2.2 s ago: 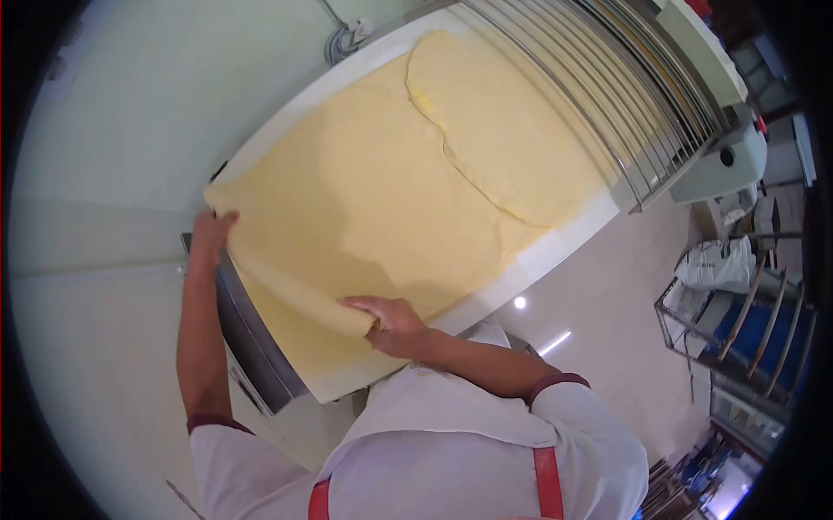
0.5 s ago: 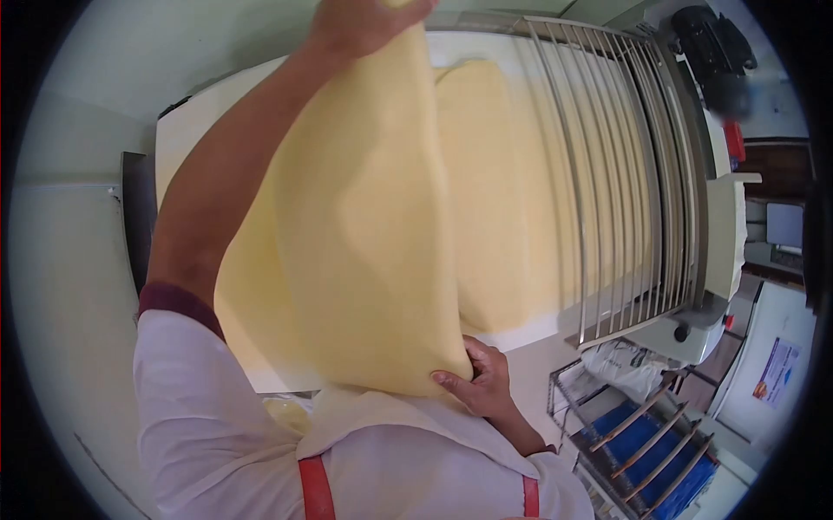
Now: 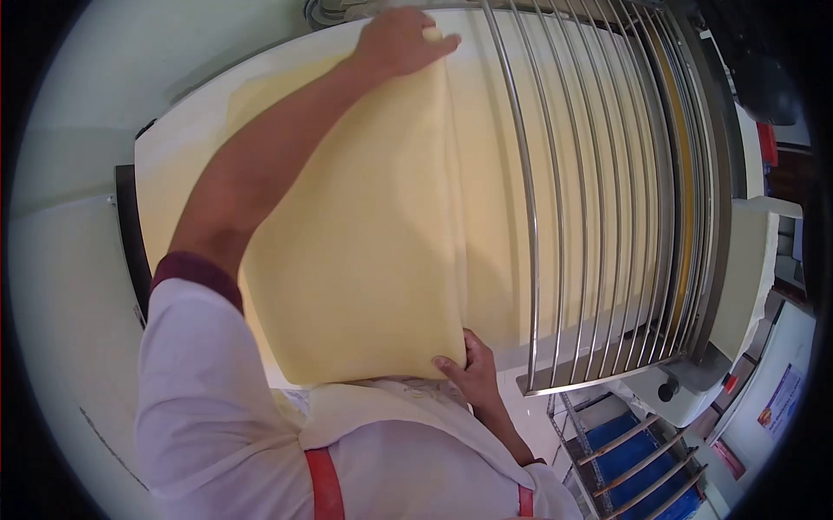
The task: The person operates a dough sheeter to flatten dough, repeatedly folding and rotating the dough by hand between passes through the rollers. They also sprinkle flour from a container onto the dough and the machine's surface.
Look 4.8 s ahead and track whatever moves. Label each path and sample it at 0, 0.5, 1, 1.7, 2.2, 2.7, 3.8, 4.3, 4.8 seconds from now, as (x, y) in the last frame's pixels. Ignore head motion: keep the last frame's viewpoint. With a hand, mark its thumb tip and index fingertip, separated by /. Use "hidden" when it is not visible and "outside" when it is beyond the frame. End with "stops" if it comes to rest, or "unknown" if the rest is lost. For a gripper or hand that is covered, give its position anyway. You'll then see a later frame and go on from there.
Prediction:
pale yellow dough sheet: (358, 227) (369, 223) (348, 243) (328, 257) (328, 257) (359, 241) (172, 110) (301, 225) (322, 208)
left hand: (451, 41)/(418, 31) (462, 36)/(431, 24) (458, 299)/(434, 239) (297, 268)/(267, 221) (266, 257)/(235, 218) (407, 65)/(403, 34) (36, 192)/(36, 166) (209, 338)/(188, 308) (299, 307)/(285, 266)
right hand: (433, 364)/(436, 340) (472, 386)/(482, 342) (762, 291)/(765, 280) (577, 361)/(592, 343) (485, 420)/(504, 406) (434, 358)/(451, 336) (448, 421)/(561, 310) (470, 313)/(466, 301) (419, 289)/(443, 257)

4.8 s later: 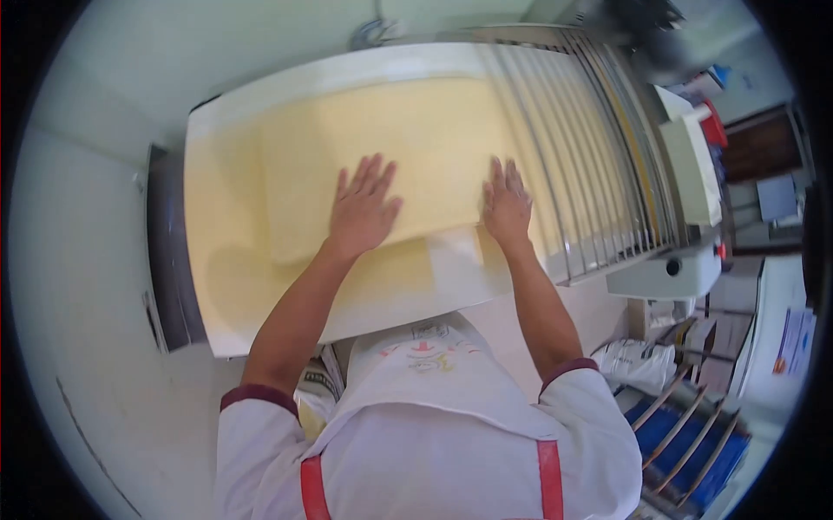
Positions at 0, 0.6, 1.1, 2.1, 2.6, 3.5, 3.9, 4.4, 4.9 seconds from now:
pale yellow dough sheet: (388, 162) (388, 159) (400, 144) stops
left hand: (396, 200)/(392, 163) (510, 176)/(489, 147) (565, 265)/(553, 247) (687, 305)/(682, 302) stops
right hand: (483, 184)/(496, 160) (732, 259)/(737, 235) (703, 231)/(696, 223) (710, 233)/(704, 232) (721, 278)/(727, 275) (674, 296)/(667, 279) (680, 300)/(671, 280) (717, 282)/(726, 273) (723, 260)/(726, 250)

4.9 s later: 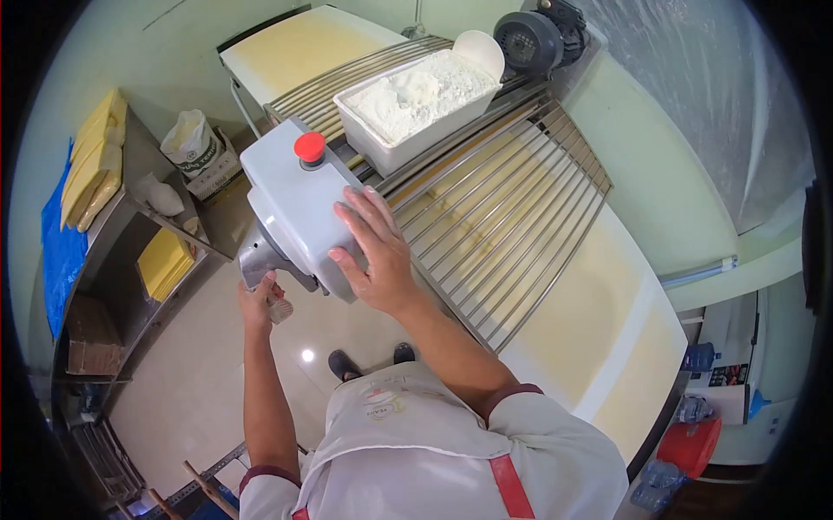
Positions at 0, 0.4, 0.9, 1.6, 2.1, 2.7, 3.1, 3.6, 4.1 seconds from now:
gray metal sheeter adjustment lever: (260, 264) (263, 259) (277, 253) (274, 252) (256, 257) (270, 250) (278, 250) stops
right hand: (337, 250)/(343, 206) (351, 232)/(372, 194) (391, 213)/(400, 199) (300, 224)/(295, 191) (292, 228)/(292, 194) (249, 188)/(243, 157) (241, 162)/(263, 143) (249, 150)/(274, 142) (256, 149)/(280, 136)

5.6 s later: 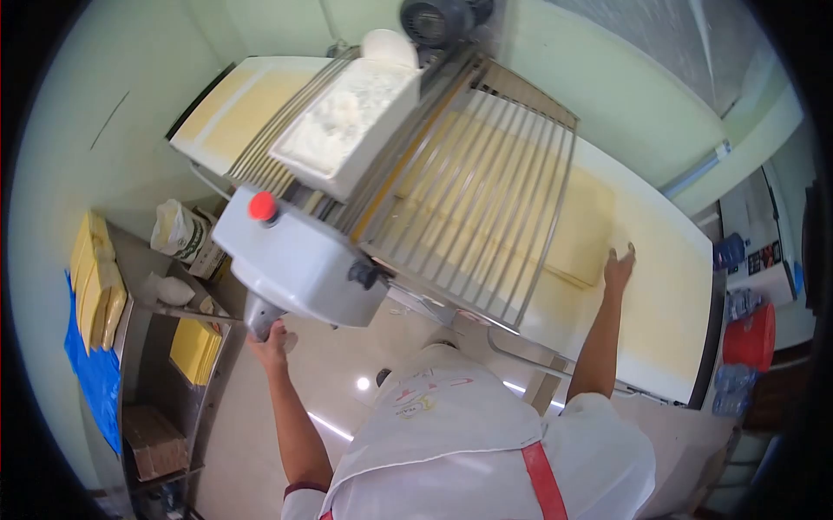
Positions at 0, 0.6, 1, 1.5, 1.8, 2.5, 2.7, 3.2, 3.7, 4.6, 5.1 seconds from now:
pale yellow dough sheet: (521, 214) (491, 191) (498, 230) stops
left hand: (275, 319)/(266, 319) (276, 320)/(267, 318) (279, 320)/(270, 319) (284, 317)/(273, 315) (284, 328)/(280, 325) (278, 328)/(274, 328) (278, 328)/(273, 327) (230, 302)/(232, 288) (211, 130)/(213, 125) (187, 190)/(190, 184) (217, 297)/(222, 285)
right hand: (609, 248)/(625, 240) (524, 222)/(527, 192) (552, 238)/(557, 218) (362, 237)/(361, 237) (370, 227)/(353, 229) (364, 233)/(355, 229) (330, 244)/(335, 219) (307, 226)/(324, 206) (306, 233)/(337, 228) (313, 229)/(335, 223) (216, 266)/(205, 246)

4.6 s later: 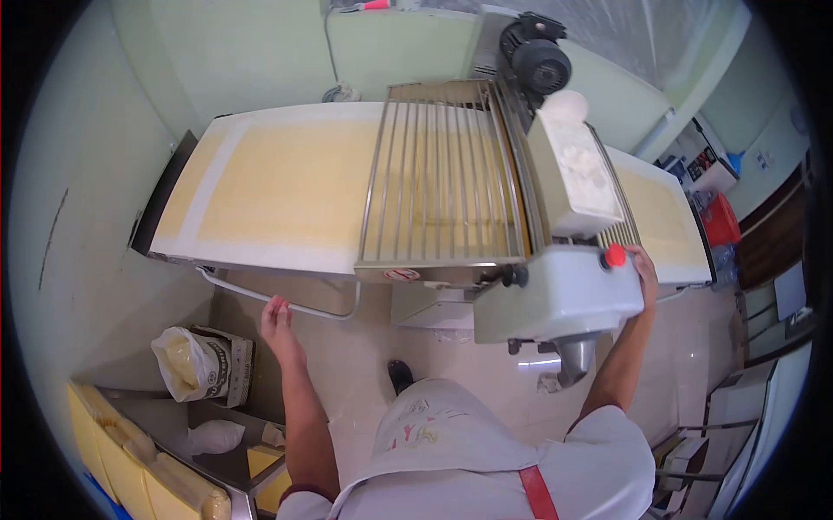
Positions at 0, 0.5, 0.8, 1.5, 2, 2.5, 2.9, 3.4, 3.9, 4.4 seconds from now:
pale yellow dough sheet: (469, 182) (469, 182) (469, 182) (469, 182) (469, 182) (469, 182) (469, 182) (469, 182) (469, 182) (333, 158)
left hand: (283, 307)/(279, 298) (471, 402)/(466, 388) (559, 371)/(553, 373) (563, 367)/(552, 370) (562, 370)/(550, 372) (494, 417)/(472, 415) (311, 426)/(299, 421) (273, 246)/(267, 229) (344, 194)/(338, 164) (259, 177)/(266, 181)
right hand: (637, 255)/(626, 250) (599, 329)/(596, 317) (574, 325)/(551, 308) (531, 310)/(518, 292) (535, 305)/(512, 289) (528, 311)/(520, 296) (525, 302)/(510, 276) (564, 267)/(570, 260) (455, 231)/(478, 222) (255, 192)/(267, 177)

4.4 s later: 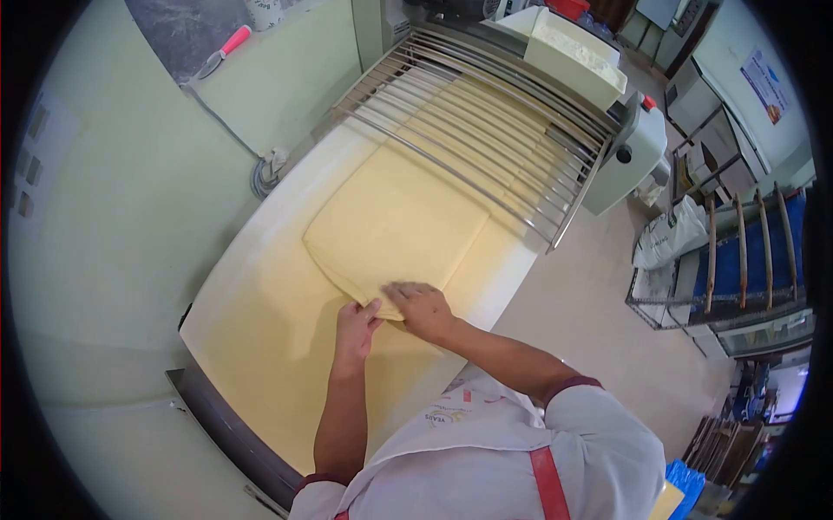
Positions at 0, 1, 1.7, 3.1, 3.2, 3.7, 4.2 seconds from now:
pale yellow dough sheet: (423, 201) (389, 256) (387, 248) (374, 294) (378, 290) (384, 290) (345, 306)
left hand: (373, 301)/(377, 297) (265, 162)/(266, 181) (339, 273)/(315, 248) (248, 203)/(245, 223) (287, 197)/(281, 213) (316, 209)/(307, 222) (225, 331)/(210, 318)
right hand: (399, 315)/(388, 289) (430, 257)/(421, 230) (638, 93)/(639, 79) (331, 336)/(335, 316) (356, 309)/(359, 290) (357, 351)/(361, 336) (340, 371)/(343, 356)

